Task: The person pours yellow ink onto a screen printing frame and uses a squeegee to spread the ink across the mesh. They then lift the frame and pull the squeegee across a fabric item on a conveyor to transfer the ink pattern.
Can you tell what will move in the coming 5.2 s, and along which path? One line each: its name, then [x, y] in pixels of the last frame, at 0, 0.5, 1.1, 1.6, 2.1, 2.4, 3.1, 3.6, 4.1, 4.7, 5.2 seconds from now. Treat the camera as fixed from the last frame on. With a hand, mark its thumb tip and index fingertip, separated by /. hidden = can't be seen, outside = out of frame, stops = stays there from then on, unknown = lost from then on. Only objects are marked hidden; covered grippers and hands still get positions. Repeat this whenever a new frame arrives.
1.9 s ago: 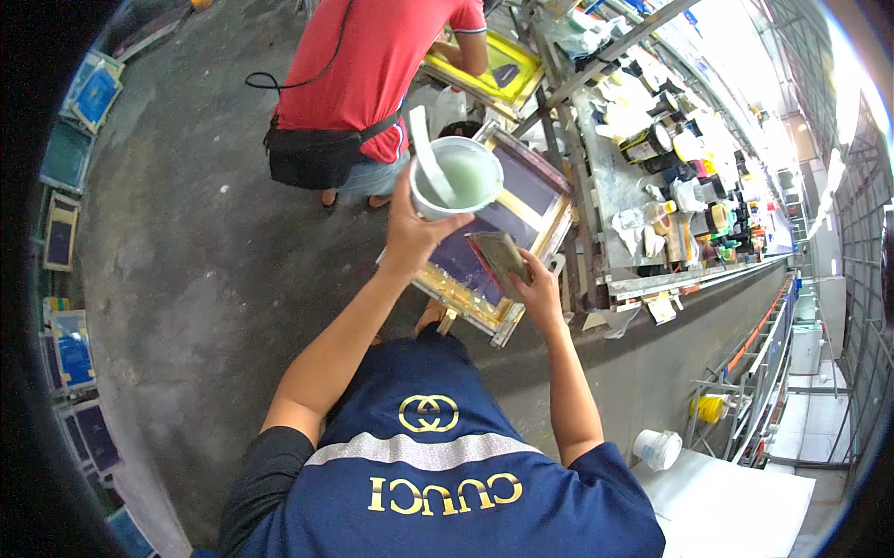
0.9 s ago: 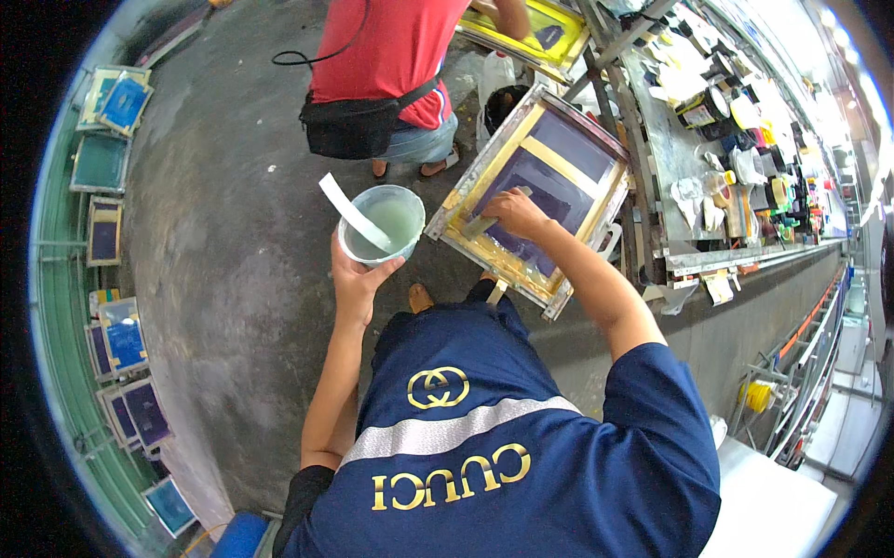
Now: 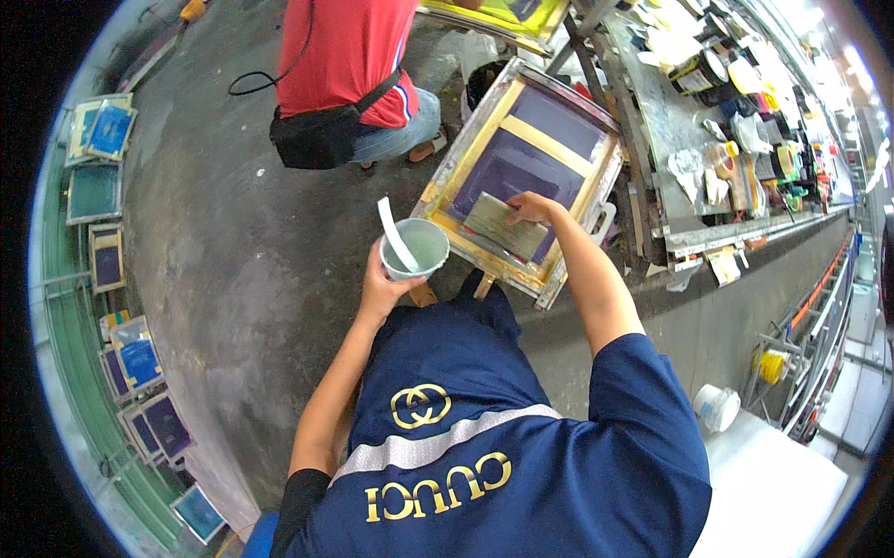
clear plastic cup with white spatula: [413, 248] [476, 231] [551, 152] [509, 134] [465, 141] [492, 164] [503, 151] [444, 104] [366, 175] [392, 166] [411, 176]
wooden squeegee with red blade: [504, 227] [546, 199] [655, 192] [639, 176] [623, 184] [641, 174] [614, 182] [531, 212] [473, 197] [512, 245] [503, 201]
left hand: [427, 279]/[395, 233] [478, 259]/[464, 208] [572, 200]/[529, 124] [546, 189]/[480, 99] [501, 189]/[432, 110] [507, 207]/[471, 136] [517, 196]/[474, 118] [474, 151]/[411, 79] [393, 215]/[336, 162] [415, 208]/[364, 153] [428, 222]/[382, 163]
right hand: [507, 224]/[502, 210] [571, 198]/[563, 178] [653, 236]/[696, 224] [643, 223]/[654, 200] [647, 230]/[645, 194] [652, 219]/[678, 187] [625, 225]/[644, 193] [550, 228]/[553, 202] [491, 204]/[476, 192] [529, 260]/[523, 241] [509, 223]/[508, 202]

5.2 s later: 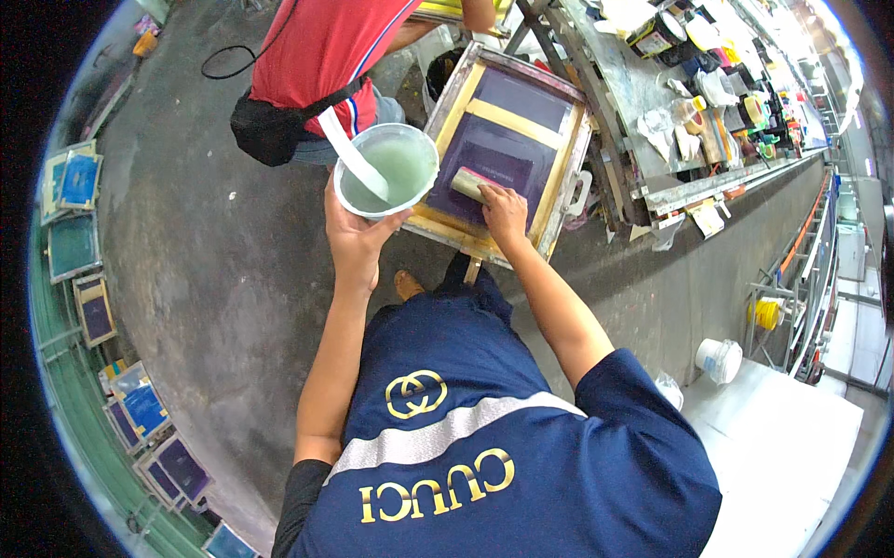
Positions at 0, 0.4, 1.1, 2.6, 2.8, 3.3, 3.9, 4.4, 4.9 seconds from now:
clear plastic cup with white spatula: [386, 170] [381, 170] [400, 174] [548, 137] [556, 105] [536, 76] [489, 101] [497, 134] [465, 112]
wooden squeegee with red blade: [478, 186] [456, 210] [496, 239] [672, 138] [683, 139] [677, 114] [637, 132] [617, 125] [581, 128]
left hand: [410, 214]/[354, 163] [408, 211]/[352, 163] [425, 214]/[372, 160] [563, 180]/[529, 113] [582, 145]/[522, 74] [585, 129]/[508, 37] [529, 145]/[453, 69] [515, 179]/[468, 107] [482, 154]/[430, 89]
right hand: [487, 207]/[482, 186] [473, 225]/[464, 207] [515, 247]/[506, 234] [668, 180]/[696, 157] [673, 173]/[696, 155] [675, 159]/[688, 135] [662, 167]/[658, 134] [631, 167]/[649, 137] [589, 160]/[596, 134]

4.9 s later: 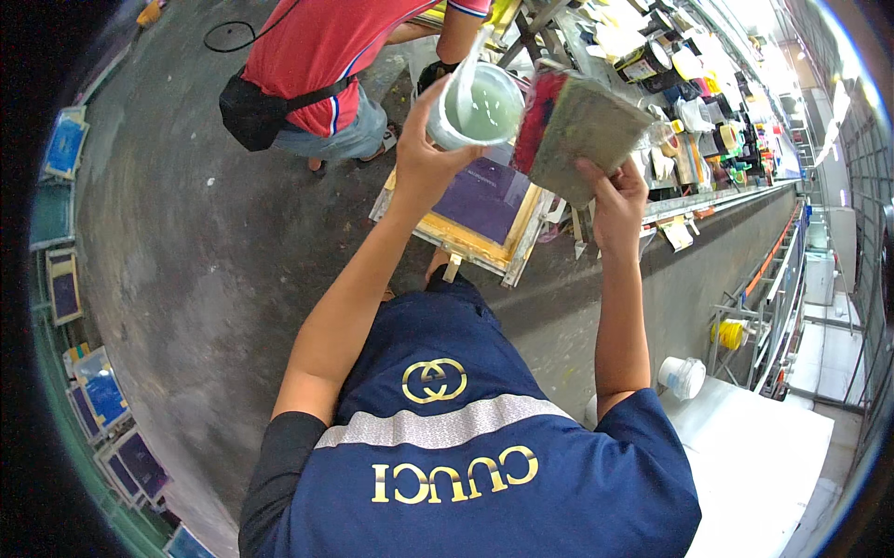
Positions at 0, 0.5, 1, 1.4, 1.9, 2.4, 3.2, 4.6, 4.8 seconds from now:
clear plastic cup with white spatula: [476, 107] [434, 89] [356, 139] [384, 135] [411, 176] [456, 201] [688, 178] [788, 277] [790, 271]
wooden squeegee with red blade: [578, 134] [454, 198] [428, 201] [528, 224] [505, 225] [535, 167] [675, 225] [700, 275] [690, 282]
left hand: [487, 148]/[448, 81] [417, 143]/[363, 83] [365, 187]/[307, 137] [386, 185]/[332, 135] [403, 227]/[365, 171] [448, 241]/[428, 193] [588, 207]/[554, 142] [685, 235]/[679, 185] [688, 229]/[681, 179]
right hand: [584, 162]/[591, 141] [469, 211]/[463, 192] [444, 203]/[429, 198] [538, 239]/[519, 238] [492, 221]/[485, 219] [556, 165]/[533, 154] [658, 252]/[662, 234] [700, 265]/[689, 248] [691, 275]/[680, 260]

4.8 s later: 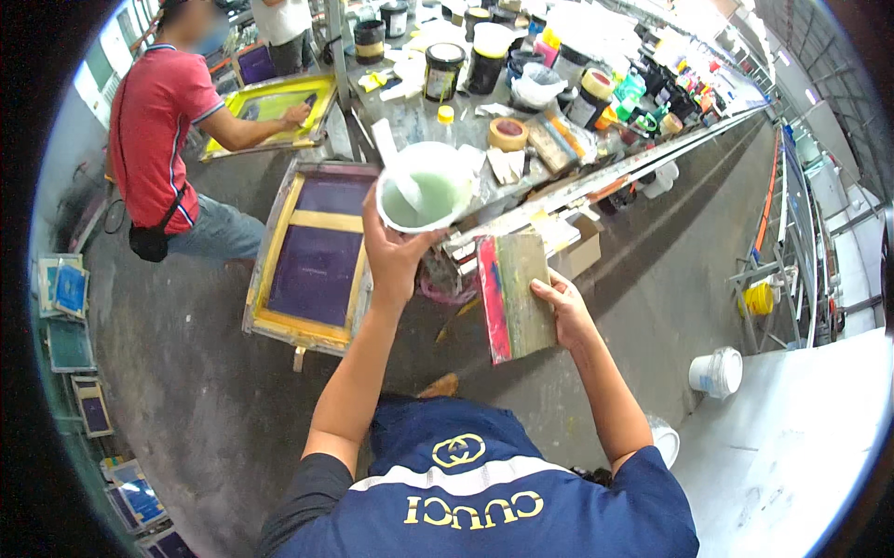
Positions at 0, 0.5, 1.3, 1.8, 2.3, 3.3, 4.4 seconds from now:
clear plastic cup with white spatula: [425, 188] [348, 292] [370, 163] [396, 117] stops
wooden squeegee with red blade: [515, 297] [473, 258] stops
black jar of yellow ink: [443, 75] [443, 75] [443, 75] [443, 75] [443, 75] [405, 63] [340, 361]
round black jar lid with label: [446, 54] [446, 54] [446, 54] [446, 54] [446, 54] [410, 47] [318, 349]
left hand: [444, 231]/[388, 181] [362, 317]/[324, 287] [381, 179]/[354, 161] [407, 131]/[376, 115] [440, 100]/[419, 90] [423, 76]/[394, 50] [354, 372]/[317, 330]
right hand: [535, 283]/[524, 270] [488, 267]/[486, 264] [488, 270]/[498, 272] [493, 292]/[508, 301] [518, 408]/[526, 415] [594, 391]/[586, 393] [315, 385]/[316, 315]

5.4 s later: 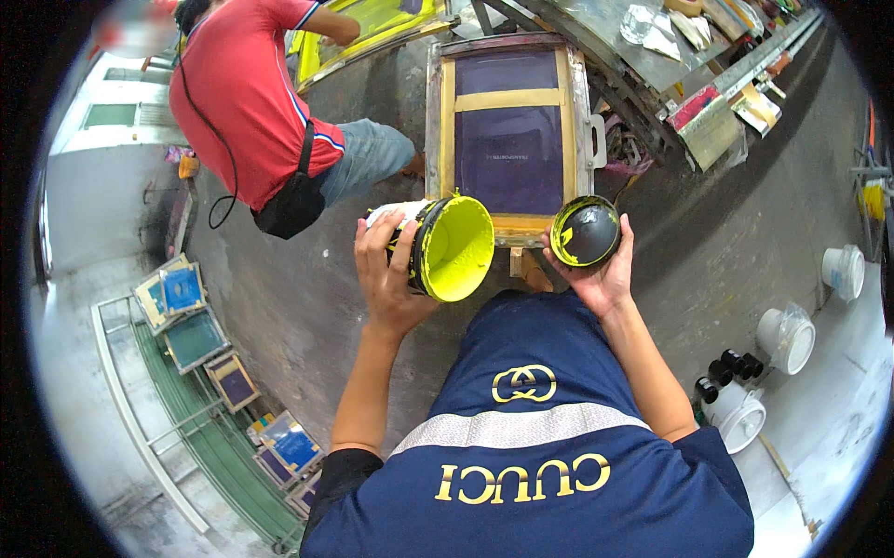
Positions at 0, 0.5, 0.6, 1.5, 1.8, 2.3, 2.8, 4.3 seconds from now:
black jar of yellow ink: [433, 248] [474, 215] [482, 211] [502, 201] [507, 201] [480, 197] [506, 198] [456, 215]
round black jar lid with label: [585, 232] [624, 248] [627, 247] [635, 245] [638, 248] [639, 255] [633, 250] [612, 210]
left hand: [450, 265]/[415, 223] [476, 242]/[468, 191] [482, 238]/[481, 188] [494, 225]/[506, 176] [498, 225]/[513, 176] [470, 224]/[481, 172] [493, 227]/[505, 170] [466, 235]/[447, 191]
right hand: [631, 216]/[567, 217] [661, 244]/[610, 229] [662, 247]/[613, 230] [665, 246]/[620, 225] [667, 248]/[623, 226] [667, 254]/[624, 233] [659, 250]/[618, 229] [633, 199]/[605, 187]

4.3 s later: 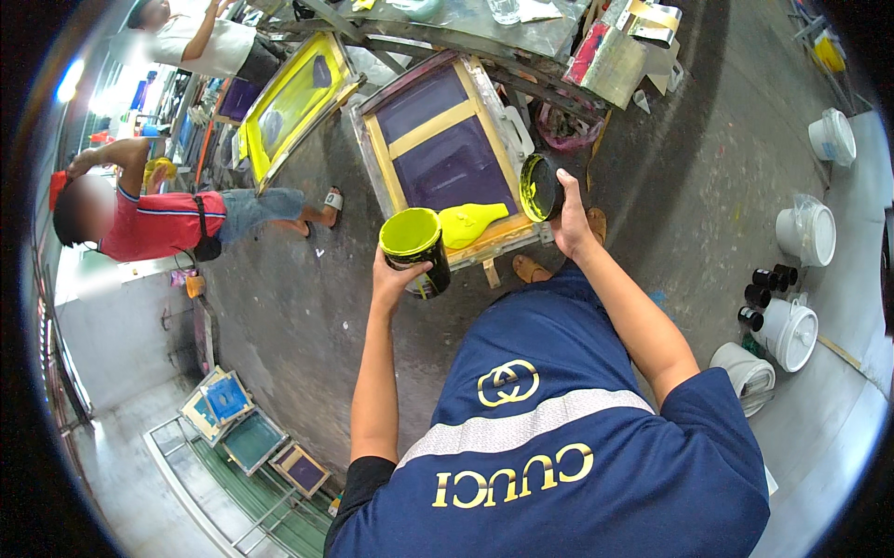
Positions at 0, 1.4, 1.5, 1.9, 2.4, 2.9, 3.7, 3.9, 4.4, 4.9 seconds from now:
black jar of yellow ink: [415, 252] [437, 232] [429, 231] [432, 238] [436, 189] [436, 6] outside stops
round black jar lid with label: [541, 188] [419, 217] [401, 215] [393, 214] [395, 168] outside outside stops
left hand: [430, 267]/[402, 234] [469, 242]/[415, 208] [458, 238]/[404, 205] [459, 249]/[433, 198] [478, 204]/[415, 163] [472, 9]/[416, 6] outside [402, 23]/[362, 23] [519, 461]/[526, 460] [433, 377]/[427, 374]
right hand: [562, 169]/[535, 170] [423, 224]/[408, 203] [408, 228]/[386, 205] [429, 235]/[385, 217] [418, 204]/[383, 156] [630, 143]/[616, 120] [708, 227]/[705, 237] [704, 234]/[701, 244] [559, 304]/[556, 315] [440, 308]/[435, 301]

